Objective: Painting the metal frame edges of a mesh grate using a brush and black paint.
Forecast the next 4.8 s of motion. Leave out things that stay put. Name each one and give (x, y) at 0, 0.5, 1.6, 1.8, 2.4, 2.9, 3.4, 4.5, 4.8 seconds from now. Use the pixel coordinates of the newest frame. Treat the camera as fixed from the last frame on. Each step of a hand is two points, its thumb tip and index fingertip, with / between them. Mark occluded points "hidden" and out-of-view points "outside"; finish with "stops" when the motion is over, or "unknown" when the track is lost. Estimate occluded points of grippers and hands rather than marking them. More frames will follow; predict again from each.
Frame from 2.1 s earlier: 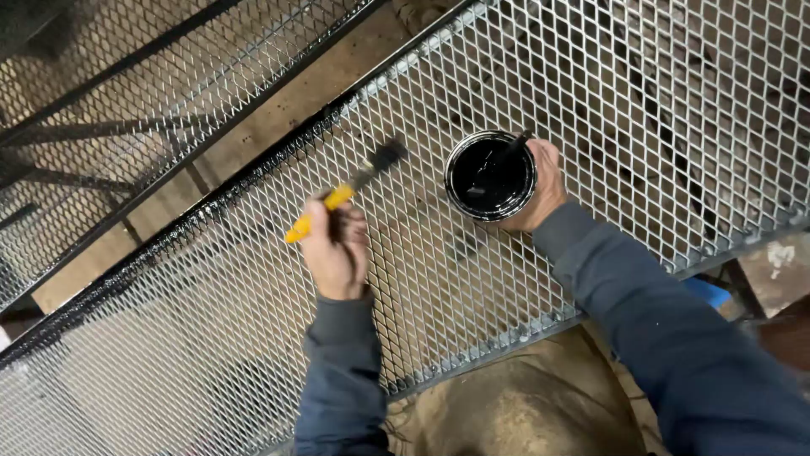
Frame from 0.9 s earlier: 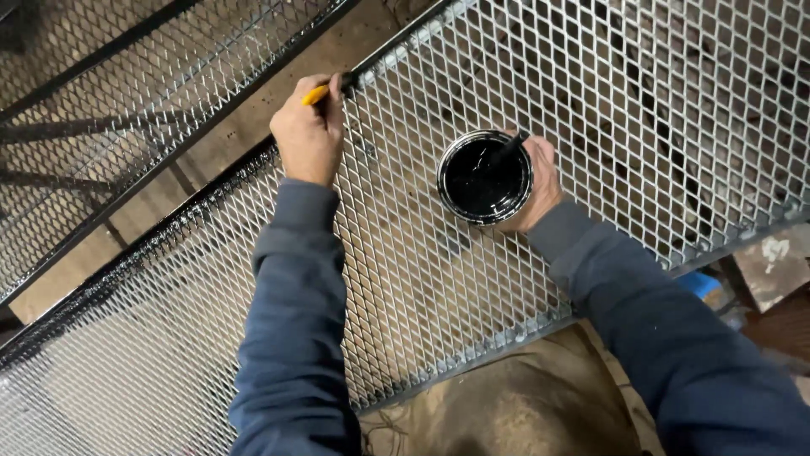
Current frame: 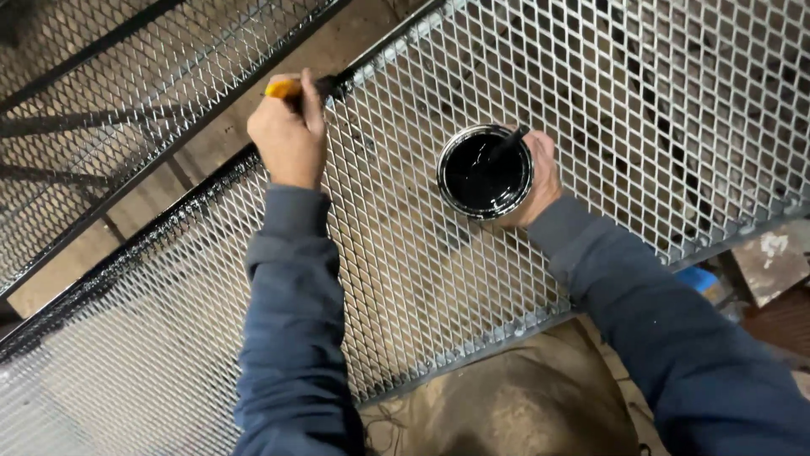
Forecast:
yellow-handled paintbrush: (301, 87) (304, 93) (291, 125) (281, 133) (295, 127) (291, 131) (284, 147) (336, 116) (274, 168)
open can of black paint with stir stick: (485, 172) (486, 169) (486, 169) (484, 169) (487, 164) (478, 166) (475, 166) (496, 154) (483, 160)
left hand: (315, 78)/(309, 87) (303, 86)/(303, 88) (298, 118)/(299, 111) (289, 128)/(287, 114) (295, 127)/(288, 112) (292, 118)/(299, 118) (287, 136)/(290, 130) (330, 116)/(334, 106) (271, 162)/(267, 156)
right hand: (480, 205)/(486, 149) (482, 199)/(481, 160) (477, 199)/(478, 160) (473, 201)/(473, 165) (467, 212)/(479, 149) (468, 202)/(481, 148) (465, 202)/(484, 141) (470, 202)/(484, 140) (467, 199)/(488, 133)

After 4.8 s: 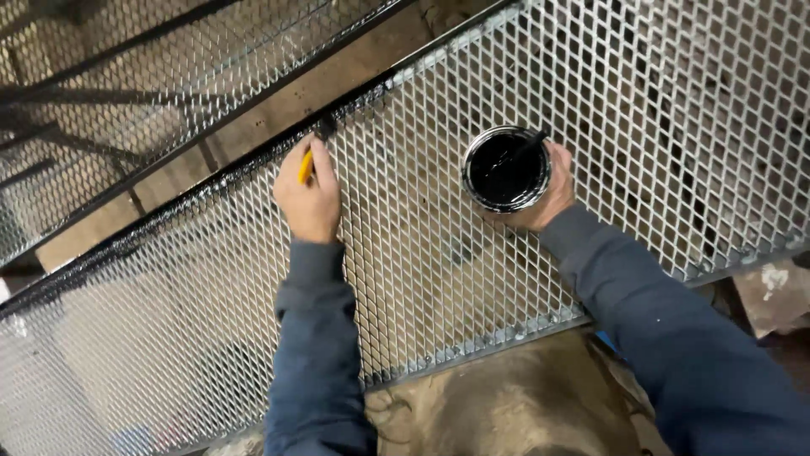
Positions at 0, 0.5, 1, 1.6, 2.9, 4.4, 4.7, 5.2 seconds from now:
yellow-handled paintbrush: (314, 151) (478, 182) (491, 162) (425, 165) (404, 65) (397, 74) (382, 86) (391, 104)
left hand: (312, 144)/(308, 139) (478, 190)/(467, 176) (501, 166)/(488, 157) (423, 171)/(421, 159) (413, 55)/(406, 55) (406, 65)/(397, 70) (387, 76)/(383, 78) (399, 106)/(394, 91)
right hand: (487, 206)/(515, 145) (486, 210)/(529, 142) (492, 212)/(535, 138) (489, 212)/(535, 137) (496, 210)/(543, 137) (496, 213)/(527, 139) (495, 206)/(528, 142) (495, 212)/(519, 148)

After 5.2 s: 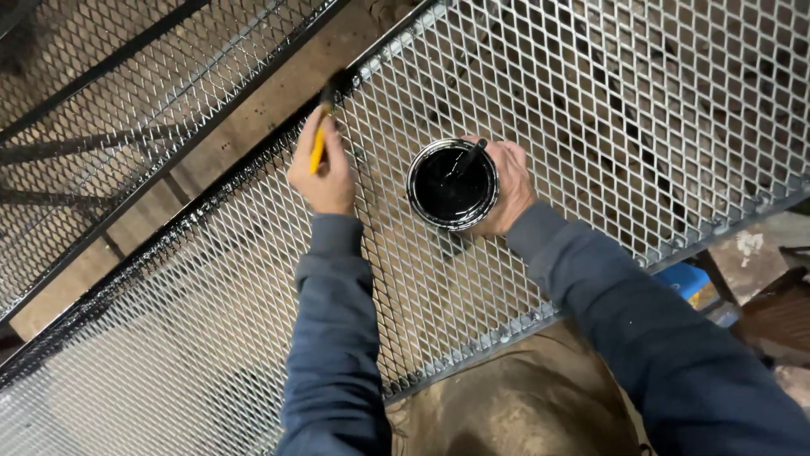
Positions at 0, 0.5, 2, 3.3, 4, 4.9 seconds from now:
yellow-handled paintbrush: (324, 124) (337, 131) (299, 125) (331, 142) (286, 191) (329, 274)
open can of black paint with stir stick: (452, 185) (453, 182) (456, 179) (478, 164) (437, 171) (492, 125)
left hand: (334, 125)/(324, 109) (342, 138)/(333, 117) (294, 110)/(305, 110) (334, 147)/(323, 136) (285, 199)/(282, 188) (320, 301)/(315, 283)
right hand: (456, 213)/(465, 148) (452, 219)/(460, 153) (452, 212)/(458, 158) (455, 210)/(453, 161) (428, 215)/(450, 141) (474, 173)/(529, 94)

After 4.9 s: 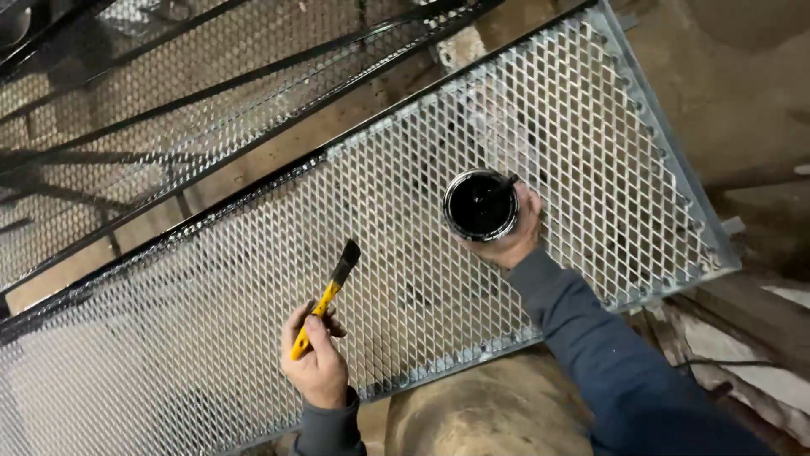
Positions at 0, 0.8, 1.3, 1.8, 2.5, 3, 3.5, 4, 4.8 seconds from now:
yellow-handled paintbrush: (325, 299) (490, 191) (485, 187) (482, 189) (312, 206) (307, 159) (324, 152) (446, 197) (488, 180)
open can of black paint with stir stick: (481, 205) (493, 201) (492, 202) (492, 205) (510, 207) (526, 206) (525, 210) (497, 214) (491, 202)
left hand: (313, 319)/(311, 305) (488, 201)/(484, 186) (486, 196)/(481, 180) (482, 199)/(475, 181) (290, 213)/(303, 207) (308, 157)/(305, 154) (327, 151)/(321, 148) (443, 212)/(437, 189) (483, 194)/(484, 172)
right hand: (462, 242)/(512, 187) (477, 228)/(521, 173) (475, 228)/(528, 173) (474, 228)/(529, 175) (558, 193)/(513, 178) (572, 195)/(524, 180) (562, 200)/(522, 188) (473, 238)/(487, 194) (472, 231)/(529, 173)

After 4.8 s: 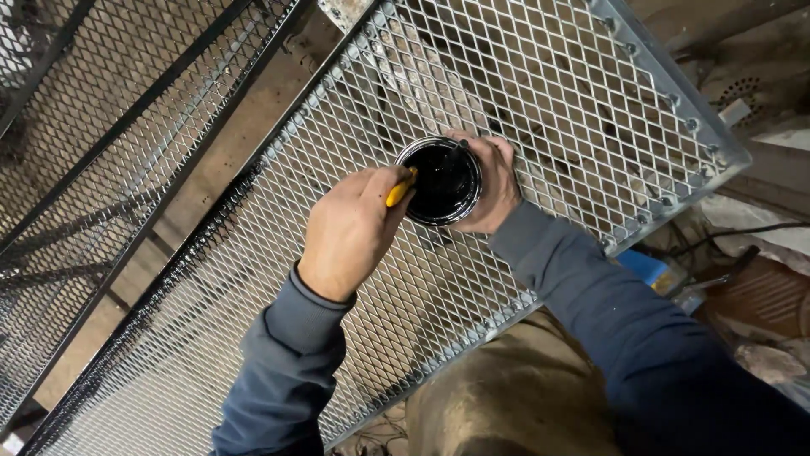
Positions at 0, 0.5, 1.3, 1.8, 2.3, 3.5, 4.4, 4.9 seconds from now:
yellow-handled paintbrush: (410, 181) (401, 192) (204, 217) (239, 173) (245, 171) (242, 186) (244, 174) (257, 176)
open can of black paint with stir stick: (438, 181) (439, 182) (481, 161) (489, 156) (488, 156) (488, 149) stops
left hand: (410, 199)/(402, 175) (405, 208)/(392, 187) (205, 213)/(206, 208) (245, 168)/(239, 168) (248, 165)/(238, 162) (245, 182)/(240, 177) (247, 169)/(241, 164) (260, 173)/(247, 162)
right hand: (431, 214)/(466, 138) (436, 217)/(466, 140) (530, 128)/(473, 126) (540, 124)/(475, 127) stops

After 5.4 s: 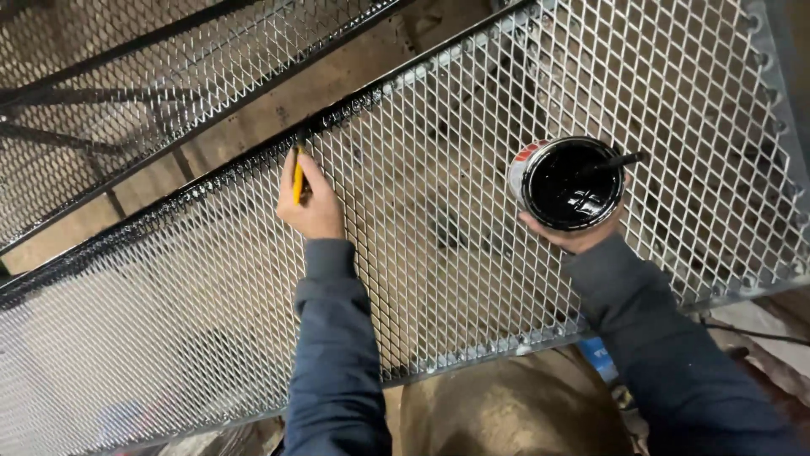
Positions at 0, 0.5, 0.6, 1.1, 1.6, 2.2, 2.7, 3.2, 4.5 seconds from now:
yellow-handled paintbrush: (299, 165) (303, 152) (275, 166) (339, 120) (353, 79) (308, 121) (349, 132) (331, 135) (555, 163)
open can of black paint with stir stick: (568, 184) (558, 180) (558, 176) (561, 177) (560, 173) (560, 173) (554, 174) (556, 168) (531, 168)
left hand: (303, 158)/(291, 145) (309, 158)/(296, 138) (286, 172)/(268, 156) (341, 114)/(341, 105) (357, 71)/(347, 80) (315, 110)/(308, 114) (357, 128)/(350, 116) (337, 133)/(336, 125) (552, 176)/(551, 154)
right hand: (625, 174)/(570, 155) (580, 186)/(552, 160) (596, 170)/(550, 157) (574, 188)/(553, 151) (619, 164)/(559, 142) (618, 164)/(561, 140) (574, 185)/(547, 148) (579, 169)/(545, 148) (505, 207)/(580, 139)

